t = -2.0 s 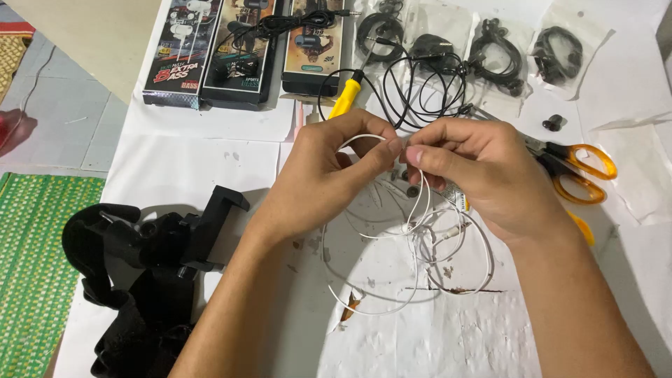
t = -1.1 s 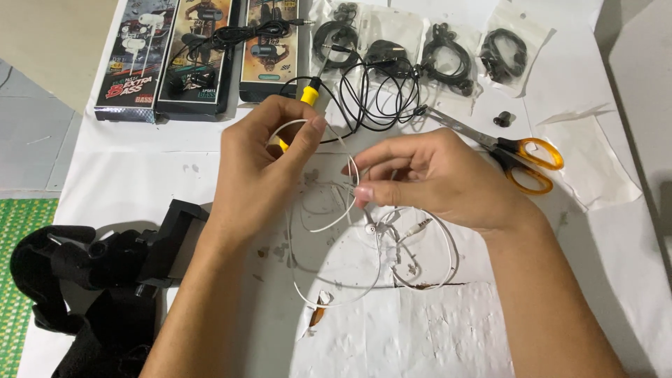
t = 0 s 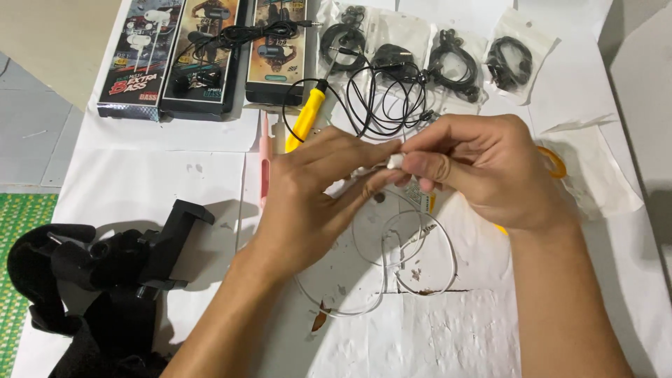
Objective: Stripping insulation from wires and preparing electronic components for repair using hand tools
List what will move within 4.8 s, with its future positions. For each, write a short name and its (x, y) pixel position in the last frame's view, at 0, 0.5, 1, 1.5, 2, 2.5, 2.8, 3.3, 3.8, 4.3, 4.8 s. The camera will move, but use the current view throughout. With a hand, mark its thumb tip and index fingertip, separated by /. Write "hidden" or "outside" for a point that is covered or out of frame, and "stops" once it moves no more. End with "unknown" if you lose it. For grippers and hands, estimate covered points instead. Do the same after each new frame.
white wired earphones: (388, 233) (384, 235) (385, 233) (382, 234) (385, 235) (383, 242) (379, 248) (381, 230) stops
orange-handled scissors: (546, 161) (546, 161) (546, 161) (546, 161) (546, 161) (546, 161) (546, 161) (546, 161) (546, 161) (505, 151) (507, 162)
left hand: (397, 179)/(395, 143) (389, 181)/(395, 138) (373, 158)/(385, 128) (363, 148)/(365, 148) (356, 144)/(356, 181) (353, 154)/(324, 191) (352, 156)/(357, 174) (346, 138)/(366, 153) (340, 128)/(367, 155) stops
right hand: (407, 167)/(401, 154) (395, 159)/(385, 180) (391, 128)/(395, 173) (367, 144)/(368, 127) (377, 150)/(359, 133) (366, 147)/(356, 145) (355, 138)/(353, 144) (411, 116)/(399, 107) (480, 121)/(476, 110) (501, 168)/(502, 142) (531, 190)/(519, 152)

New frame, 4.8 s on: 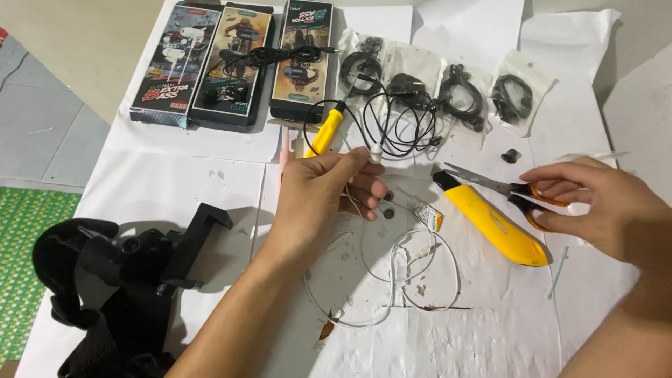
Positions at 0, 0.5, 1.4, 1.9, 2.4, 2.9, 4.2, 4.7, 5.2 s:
orange-handled scissors: (513, 190) (502, 197) (400, 177) (407, 177) (411, 180) (404, 178) (389, 182) (397, 180) (390, 186)
left hand: (363, 149)/(383, 174) (361, 148)/(380, 169) (349, 146)/(368, 167) (352, 146)/(366, 171) (350, 150)/(367, 181) (351, 147)/(360, 188) (340, 142)/(359, 169) (342, 137)/(356, 171) (341, 135)/(357, 172)
right hand: (533, 218)/(522, 181) (528, 224)/(515, 191) (419, 225)/(414, 155) (415, 228)/(408, 154) (414, 220)/(406, 154) (402, 218)/(398, 157) (382, 216)/(387, 156) (380, 217)/(379, 162) (378, 210)/(391, 200)

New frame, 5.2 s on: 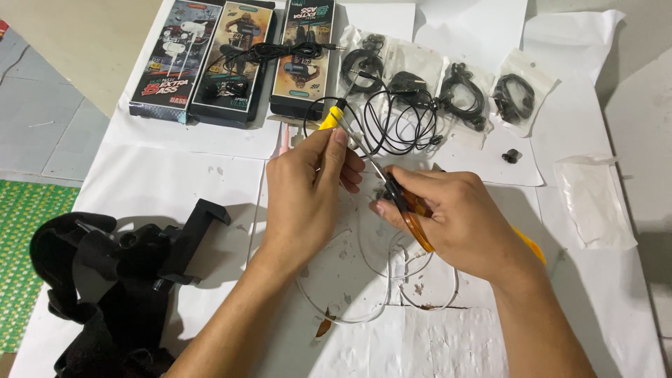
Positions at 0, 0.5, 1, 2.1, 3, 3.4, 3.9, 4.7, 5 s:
white wired earphones: (391, 250) (390, 251) (389, 253) (388, 255) (367, 263) stops
orange-handled scissors: (387, 182) (387, 185) (385, 185) (380, 187) (366, 197) (359, 200) stops
left hand: (340, 131)/(356, 169) (337, 128)/(358, 156) (341, 132)/(350, 177) (319, 126)/(325, 163) (296, 125)/(316, 141) (299, 124)/(307, 127) (287, 121)/(300, 132) (293, 118)/(309, 147) (295, 122)/(311, 148)
right hand: (377, 207)/(390, 198) (372, 228)/(367, 172) (369, 235)/(375, 181) (364, 221)/(410, 215) (347, 226)/(373, 231) (339, 226)/(358, 238) (343, 227)/(369, 240) (346, 224)/(367, 220) (349, 222)/(391, 229)

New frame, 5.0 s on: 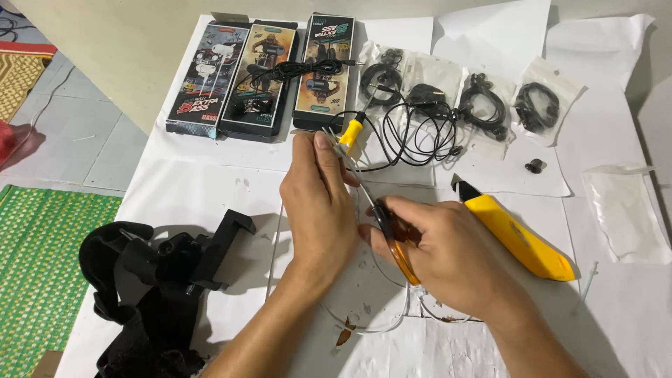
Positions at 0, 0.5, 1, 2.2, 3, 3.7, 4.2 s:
white wired earphones: (386, 277) (386, 276) (385, 276) (386, 272) (404, 260) (417, 262) (419, 262)
orange-handled scissors: (377, 211) (377, 211) (377, 213) (377, 211) (409, 179) (552, 203) (552, 203)
yellow utility knife: (512, 232) (512, 232) (512, 232) (512, 232) (512, 232) (512, 232) (532, 233)
left hand: (320, 140)/(334, 163) (320, 137)/(331, 168) (316, 136)/(325, 167) (314, 130)/(327, 149) (350, 138)/(353, 132) (406, 178)/(410, 152) (433, 200)/(434, 182)
right hand: (371, 236)/(413, 243) (378, 237)/(412, 245) (374, 239)/(407, 247) (367, 240)/(368, 231) (401, 210)/(407, 165) (551, 227)/(558, 203) (523, 252)/(540, 219)

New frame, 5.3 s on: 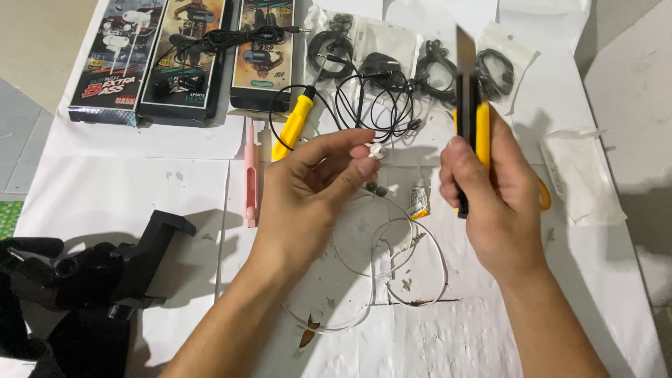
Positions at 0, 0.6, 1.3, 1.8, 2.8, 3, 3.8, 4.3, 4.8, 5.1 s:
yellow utility knife: (471, 131) (444, 175) (437, 179) (394, 187) (395, 198) (392, 198) (393, 196) (396, 194) (409, 185) (400, 179)
left hand: (371, 165)/(371, 136) (391, 185)/(393, 161) (378, 162)/(388, 151) (347, 153)/(363, 159) (349, 155)/(359, 154) (341, 156)/(351, 158) (333, 141)/(343, 161) (343, 154)/(351, 153) (373, 166)/(371, 141) (373, 178)/(368, 155)
right hand: (457, 144)/(456, 117) (407, 180)/(407, 174) (406, 172)/(398, 164) (391, 194)/(382, 142) (374, 199)/(372, 146) (370, 199)/(370, 149) (373, 194)/(392, 117) (374, 191)/(368, 129) (391, 184)/(386, 123) (395, 185)/(384, 131)

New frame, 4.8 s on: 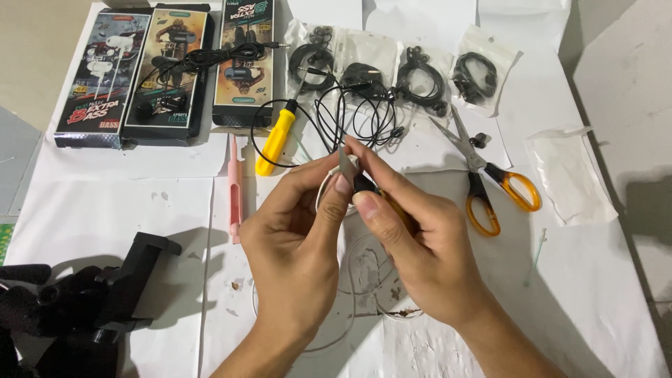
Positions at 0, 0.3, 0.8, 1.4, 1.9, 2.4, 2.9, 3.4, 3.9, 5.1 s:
yellow utility knife: (382, 203) (374, 196) (380, 198) (390, 200) (397, 205) (399, 208) (399, 216) (396, 213) (421, 229) (420, 197)
left hand: (346, 185)/(343, 160) (347, 196)/(341, 173) (350, 190)/(344, 169) (350, 191)/(353, 168) (348, 185)/(363, 153) (347, 185)/(354, 194) (343, 179)/(355, 191) (339, 175)/(357, 176) (349, 181)/(356, 146) (319, 192)/(302, 216)
right hand: (364, 203)/(358, 140) (367, 203)/(356, 148) (370, 205)/(358, 147) (376, 204)/(357, 141) (388, 211)/(374, 144) (382, 214)/(363, 158) (380, 223)/(363, 161) (379, 218)/(361, 158) (410, 193)/(382, 136) (395, 208)/(386, 202)

